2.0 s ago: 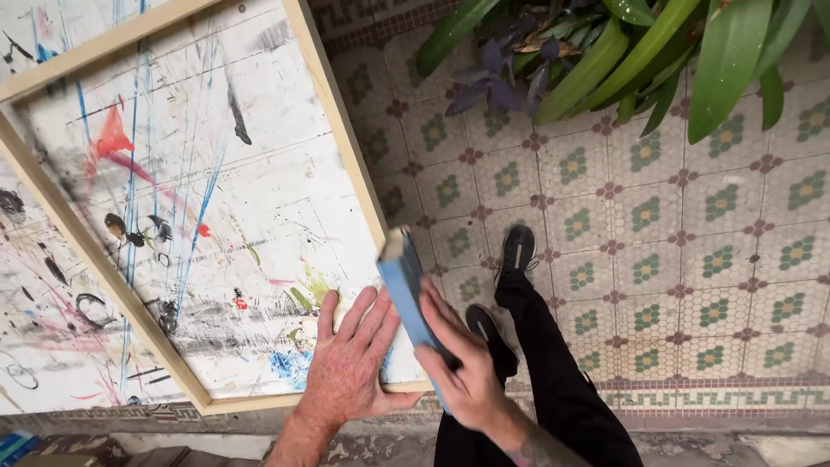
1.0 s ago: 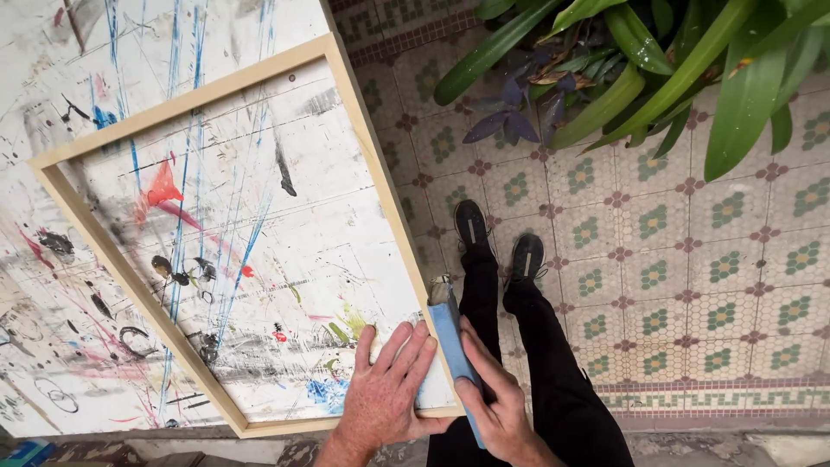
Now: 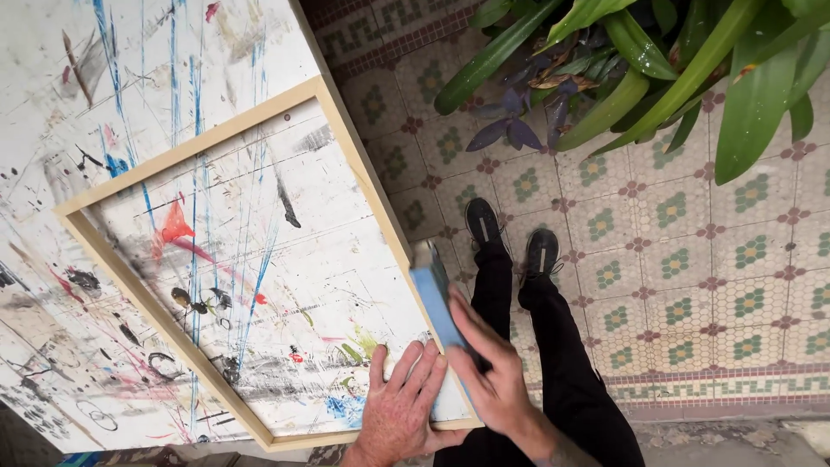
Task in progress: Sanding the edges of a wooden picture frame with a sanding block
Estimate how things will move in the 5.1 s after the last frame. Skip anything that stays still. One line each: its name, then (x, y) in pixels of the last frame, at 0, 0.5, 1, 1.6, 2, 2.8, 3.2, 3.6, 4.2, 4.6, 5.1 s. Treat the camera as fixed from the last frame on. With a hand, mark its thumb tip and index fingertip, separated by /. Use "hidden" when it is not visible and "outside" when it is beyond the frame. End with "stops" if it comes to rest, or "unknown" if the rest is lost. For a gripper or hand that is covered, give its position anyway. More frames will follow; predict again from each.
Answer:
blue sanding block: (444, 319) (410, 252) (412, 252) (402, 181) (433, 240) (388, 168) (417, 268) (419, 277) (346, 77) (366, 139) (342, 89)
left hand: (471, 431)/(444, 361) (473, 438)/(443, 360) (441, 397)/(453, 359) (403, 231)/(325, 141) (389, 208)/(311, 104) (386, 200)/(314, 101) (388, 208)/(321, 109) (387, 207)/(320, 107) (386, 211)/(315, 101) (383, 211)/(307, 104) (385, 210)/(308, 102)
right hand: (447, 340)/(449, 294) (417, 279)/(421, 223) (417, 272)/(428, 207) (396, 198)/(415, 132) (430, 261)/(454, 200) (384, 190)/(406, 125) (415, 268)/(424, 212) (419, 292)/(428, 229) (342, 118)/(367, 38) (355, 155)/(383, 81) (341, 142)/(376, 60)

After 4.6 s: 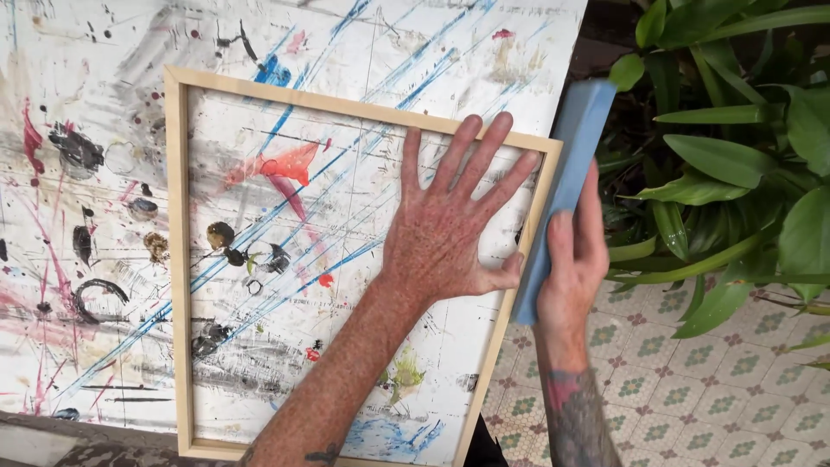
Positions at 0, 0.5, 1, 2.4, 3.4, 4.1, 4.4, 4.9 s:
blue sanding block: (562, 201) (571, 157) (558, 213) (551, 139) (516, 225) (480, 323) (477, 341) (468, 376)
right hand: (562, 212)/(594, 167) (562, 198)/(598, 151) (553, 227)/(588, 185) (526, 191)/(562, 148) (499, 266)/(535, 232) (468, 351)/(495, 324) (467, 364)/(499, 337) (458, 399)/(484, 369)

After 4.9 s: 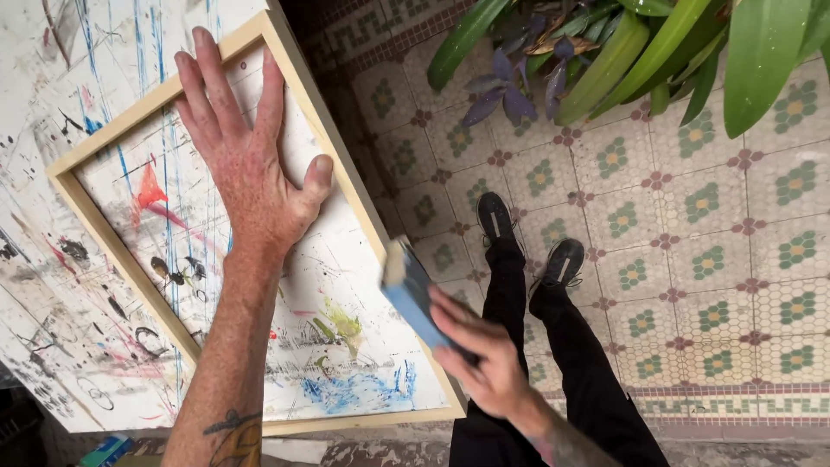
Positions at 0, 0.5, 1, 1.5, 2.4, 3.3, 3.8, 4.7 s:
blue sanding block: (427, 311) (439, 338) (573, 409) (589, 404) (390, 206) (471, 328) (475, 349) (467, 387)
left hand: (335, 160)/(275, 59) (328, 158)/(265, 51) (373, 248)/(383, 202) (463, 437)/(468, 377) (471, 433)/(434, 332) (471, 426)/(428, 322) stops
right hand: (433, 339)/(434, 298) (446, 369)/(448, 331) (576, 435)/(581, 392) (590, 427)/(597, 381) (369, 201)/(377, 143) (458, 344)/(494, 282) (462, 350)/(490, 292) (467, 388)/(470, 345)

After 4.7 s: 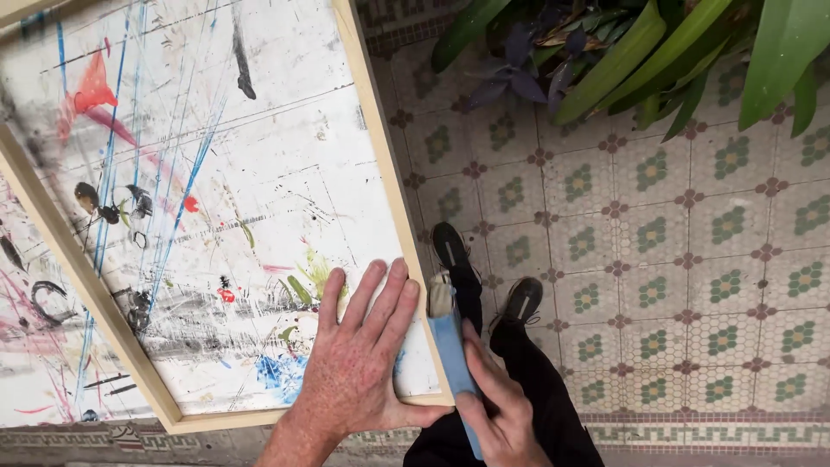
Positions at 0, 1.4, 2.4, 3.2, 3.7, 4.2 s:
blue sanding block: (456, 366) (419, 263) (424, 281) (379, 90) (374, 80) (362, 55)
right hand: (455, 368)/(464, 318) (427, 288)/(435, 240) (429, 299)/(437, 255) (393, 157)/(399, 97) (394, 153)/(399, 95) (383, 140)/(389, 77)

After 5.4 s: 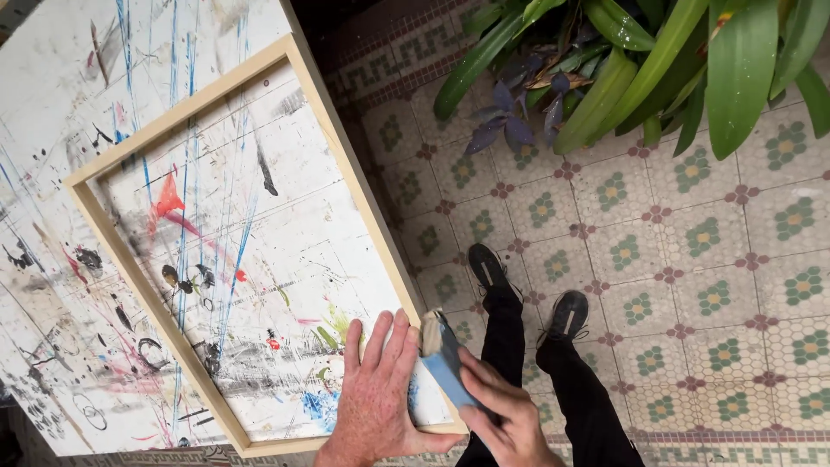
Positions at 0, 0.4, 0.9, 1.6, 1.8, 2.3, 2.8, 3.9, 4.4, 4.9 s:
blue sanding block: (456, 381) (395, 243) (370, 195) (424, 319) (327, 57) (322, 62) (361, 74) (373, 144) (379, 168) (383, 179)
left hand: (466, 445)/(415, 332) (465, 448)/(414, 336) (465, 448)/(416, 340) (434, 403)/(417, 341) (444, 418)/(423, 341) (446, 401)/(435, 331) (446, 413)/(436, 340) (470, 444)/(426, 327) (471, 448)/(422, 326) (471, 438)/(418, 327)
right hand: (452, 393)/(453, 353) (406, 268)/(405, 223) (386, 231)/(383, 183) (421, 330)/(424, 283) (328, 93)/(331, 27) (310, 86)/(333, 9) (354, 102)/(375, 33) (366, 157)/(380, 95) (371, 180)/(377, 124) (384, 203)/(381, 150)

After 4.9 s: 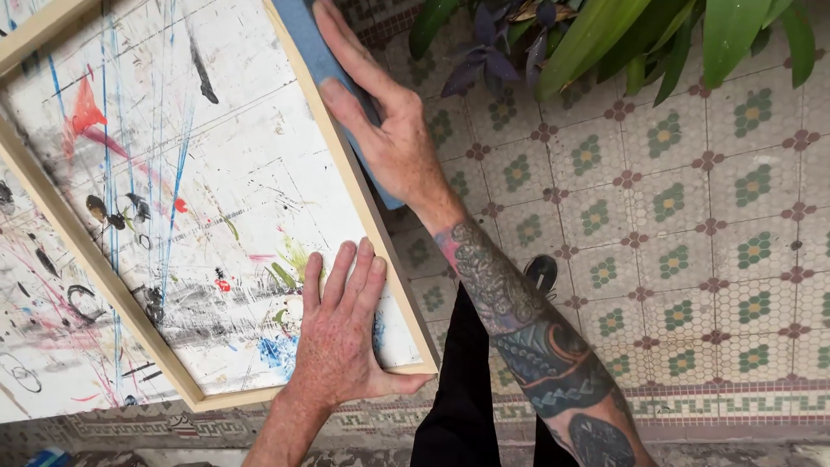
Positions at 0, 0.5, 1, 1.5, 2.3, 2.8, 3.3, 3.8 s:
blue sanding block: (338, 97) (328, 104) (544, 392) (573, 381) (562, 377) (558, 391) (585, 376) (572, 377)
left hand: (435, 386)/(380, 271) (433, 389)/(378, 273) (444, 402)/(383, 293) outside/(545, 372) (559, 416)/(530, 354) (413, 334)/(394, 254) (366, 240)/(361, 152) (332, 152)/(327, 64)
right hand: (340, 127)/(335, 60) (341, 148)/(336, 82) (575, 394)/(561, 330) (587, 421)/(604, 344) (566, 390)/(573, 324) (576, 403)/(565, 353) (597, 378)/(579, 336) (586, 377)/(567, 341)

